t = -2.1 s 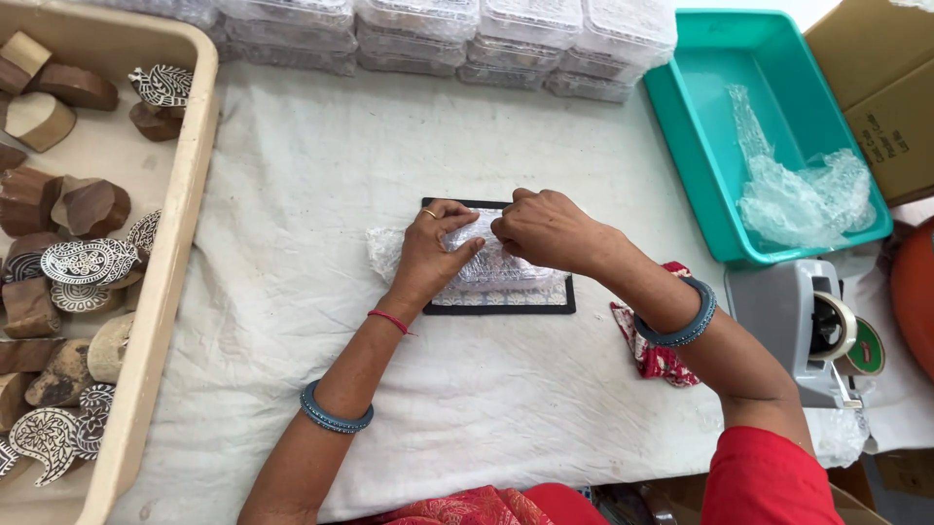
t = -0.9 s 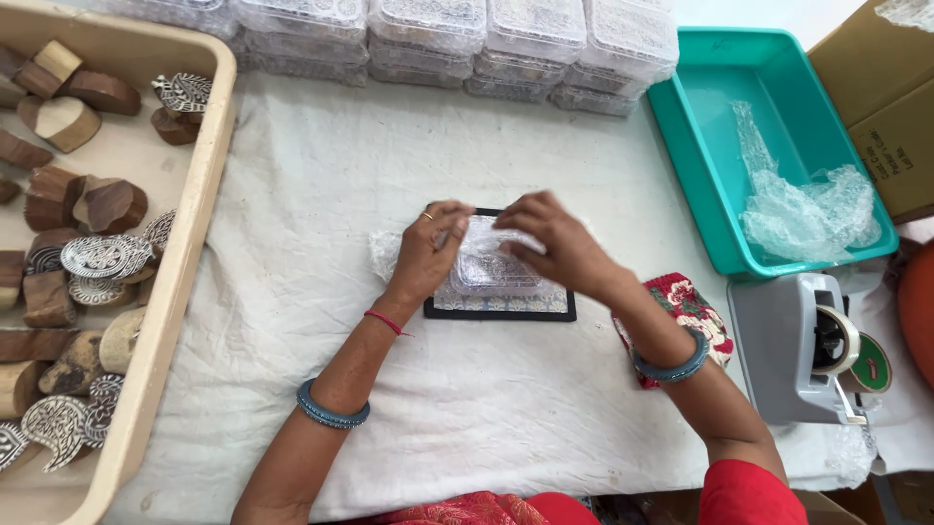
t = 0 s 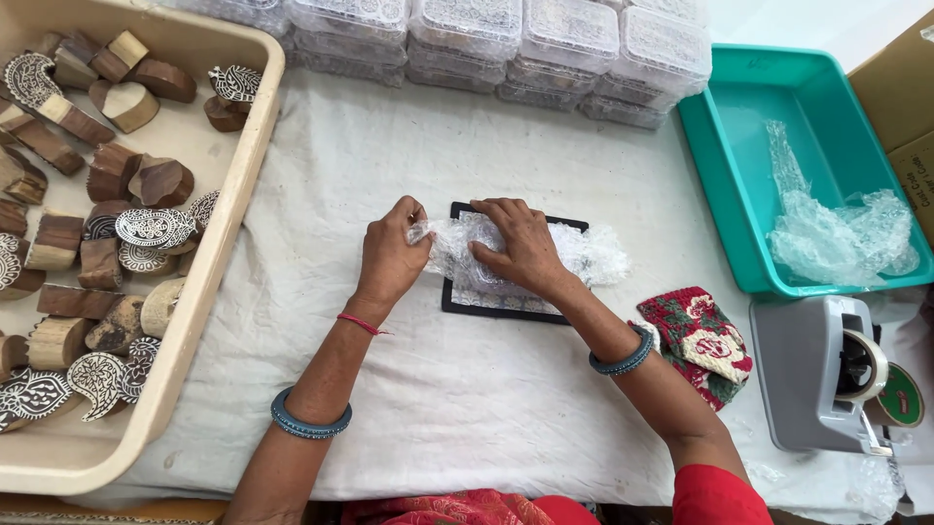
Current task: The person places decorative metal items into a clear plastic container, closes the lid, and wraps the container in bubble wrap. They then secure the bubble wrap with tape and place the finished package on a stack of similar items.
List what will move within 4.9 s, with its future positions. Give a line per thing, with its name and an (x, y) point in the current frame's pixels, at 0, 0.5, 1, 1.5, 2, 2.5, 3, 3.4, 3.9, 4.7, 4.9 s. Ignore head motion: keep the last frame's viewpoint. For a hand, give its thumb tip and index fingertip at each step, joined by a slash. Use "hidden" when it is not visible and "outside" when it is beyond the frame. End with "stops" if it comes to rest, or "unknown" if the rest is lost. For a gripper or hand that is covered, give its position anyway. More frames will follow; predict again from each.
clear plastic container in bubble wrap: (508, 260) (518, 259) (518, 257) (515, 254) (516, 253) (515, 257) (529, 258) (521, 257) stops
left hand: (433, 235)/(422, 224) (496, 225)/(487, 186) (523, 204)/(504, 186) (499, 264)/(493, 218) (508, 273)/(506, 224) (528, 296)/(519, 242) (529, 289)/(527, 240) (544, 306)/(539, 246) (561, 310)/(562, 255) (557, 313)/(561, 255) (556, 317)/(561, 257)
right hand: (473, 248)/(475, 206) (512, 237)/(493, 192) (512, 248)/(515, 213) (529, 246)/(530, 236) (523, 294)/(525, 241) (532, 279)/(529, 239) (581, 270)/(589, 232) (597, 253)/(601, 227) (566, 263)/(575, 233) (599, 273)/(590, 257) (622, 249)/(637, 217)

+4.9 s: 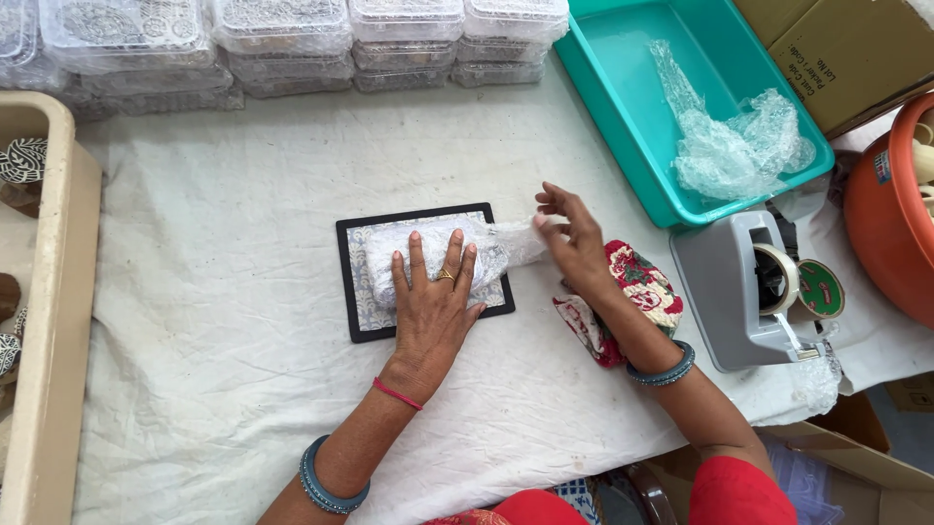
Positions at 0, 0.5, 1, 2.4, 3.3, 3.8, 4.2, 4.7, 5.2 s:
left hand: (485, 311)/(474, 250) (494, 311)/(477, 247) (492, 306)/(478, 237) (494, 305)/(488, 242) (495, 305)/(487, 239) (495, 304)/(490, 239) (504, 295)/(455, 231) (481, 306)/(460, 259) (475, 321)/(466, 265)
right hand: (532, 226)/(539, 189) (499, 242)/(492, 233) (518, 228)/(510, 212) (509, 237)/(514, 214) (555, 222)/(556, 207) (507, 240)/(516, 225) (504, 241)/(502, 221) (485, 243)/(485, 228) (513, 251)/(492, 236)

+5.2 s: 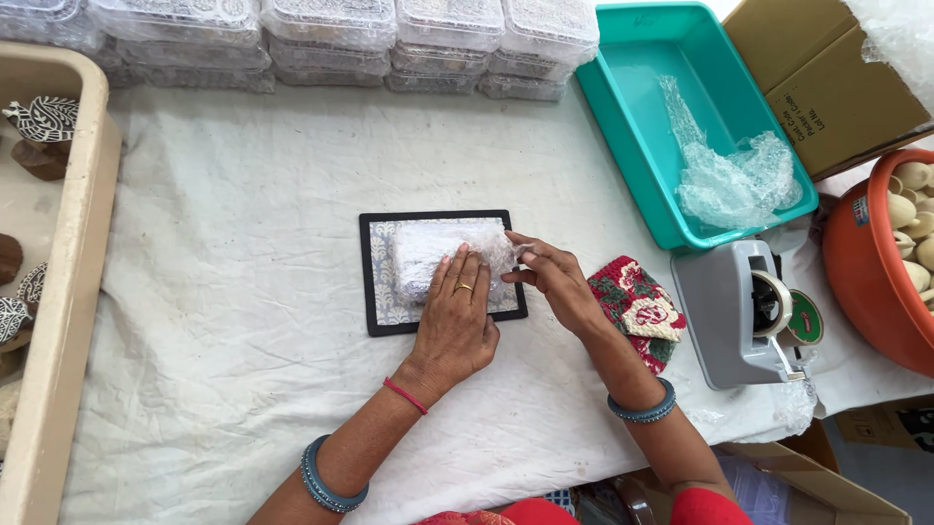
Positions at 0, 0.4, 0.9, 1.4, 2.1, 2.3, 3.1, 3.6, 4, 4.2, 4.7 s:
left hand: (485, 318)/(482, 263) (490, 315)/(489, 253) (472, 286)/(463, 236) (470, 247)/(455, 233) (446, 237)/(445, 211) (430, 240)/(441, 210) (459, 299)/(457, 253) stops
right hand: (528, 253)/(506, 237) (494, 262)/(487, 244) (474, 275)/(469, 244) (464, 279)/(488, 222) (452, 314)/(455, 261) (447, 317)/(454, 260) (467, 277)/(456, 245) (491, 259)/(481, 230) (479, 336)/(494, 278) (494, 315)/(508, 261) (492, 230)/(487, 223)

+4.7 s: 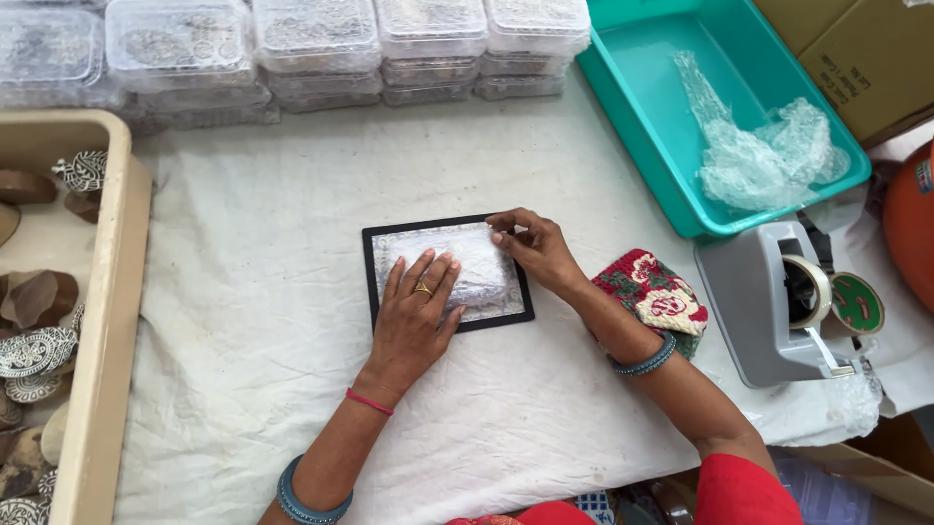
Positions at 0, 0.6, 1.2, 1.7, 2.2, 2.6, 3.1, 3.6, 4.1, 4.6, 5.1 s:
strip of clear tape: hidden hidden hidden hidden hidden hidden hidden hidden (839, 342) (832, 337) (873, 333)
left hand: (462, 307)/(456, 262) (459, 308)/(452, 261) (439, 301)/(433, 262) (451, 304)/(441, 268) (450, 303)/(440, 269) (455, 307)/(449, 271) (458, 308)/(447, 260) (442, 299)/(437, 266) (439, 301)/(433, 270) (438, 307)/(438, 272) (435, 309)/(433, 275)
right hand: (494, 235)/(489, 228) (471, 260)/(455, 246) (461, 283)/(448, 249) (468, 281)/(439, 250) (469, 273)/(457, 256) (467, 280)/(453, 254) (461, 297)/(455, 250) (579, 283)/(575, 268) (850, 333)/(839, 333) (844, 337)/(836, 338) (879, 356)/(873, 364)

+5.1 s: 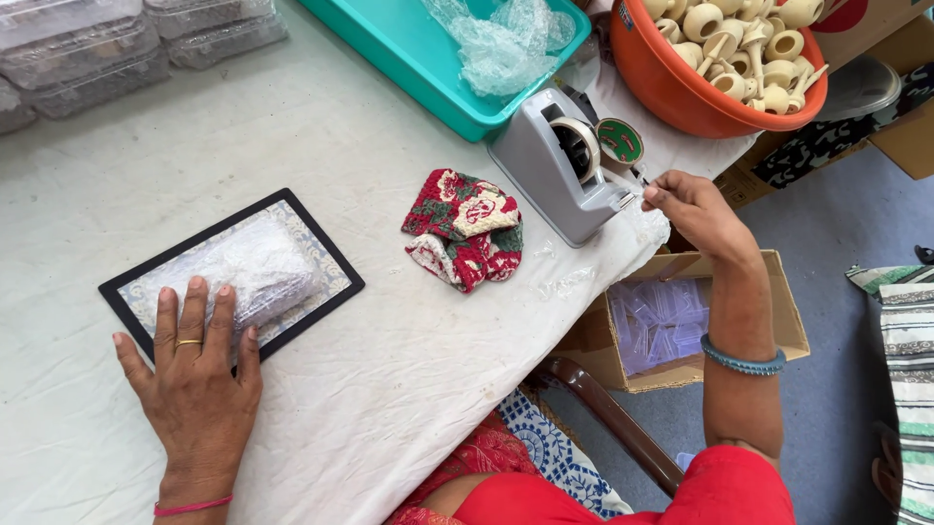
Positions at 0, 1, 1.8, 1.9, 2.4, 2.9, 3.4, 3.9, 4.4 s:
strip of clear tape: (638, 178) (644, 187) (312, 259) (258, 261) (225, 257) (236, 261) (255, 257) hidden hidden
left hand: (251, 336)/(228, 301) (244, 335)/(222, 293) (262, 331)/(235, 286) (262, 331)/(235, 287) (267, 324)/(241, 281) (266, 323)/(243, 282) (264, 321)/(246, 282) (262, 324)/(226, 285) (162, 325)/(168, 302)
right hand: (647, 195)/(647, 203) (637, 216)/(642, 222) (313, 279)/(340, 259) (254, 284)/(286, 265) (225, 268)/(264, 254) (239, 264)/(264, 249) (264, 257)/(281, 225) (284, 231)/(275, 204) (315, 221)/(313, 214)

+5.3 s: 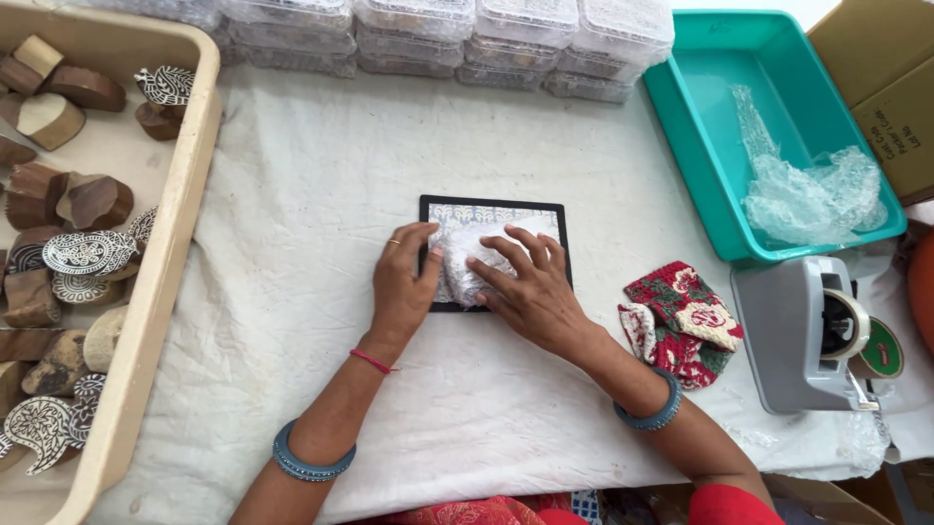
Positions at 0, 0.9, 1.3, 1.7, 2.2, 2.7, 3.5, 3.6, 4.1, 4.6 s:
clear plastic container in bubble wrap: (493, 262) (501, 228) (487, 233) (487, 236) (491, 238) (490, 242) (437, 226) (431, 219) (427, 221) (368, 160)
left hand: (434, 247)/(434, 225) (442, 240)/(437, 206) (460, 252)/(427, 205) (479, 284)/(442, 191) (482, 287)/(435, 188) (401, 212)/(407, 182) (399, 214)/(406, 193) (394, 213)/(397, 191) (389, 213)/(393, 198) (342, 187)/(349, 179)
right hand: (478, 298)/(468, 262) (542, 248)/(547, 202) (553, 238)/(555, 197) (519, 228)/(519, 188) (560, 206)/(548, 172) (520, 293)/(535, 198) (479, 276)/(491, 181) (493, 220)/(501, 179) (465, 218)/(471, 219) (439, 171)/(428, 181)

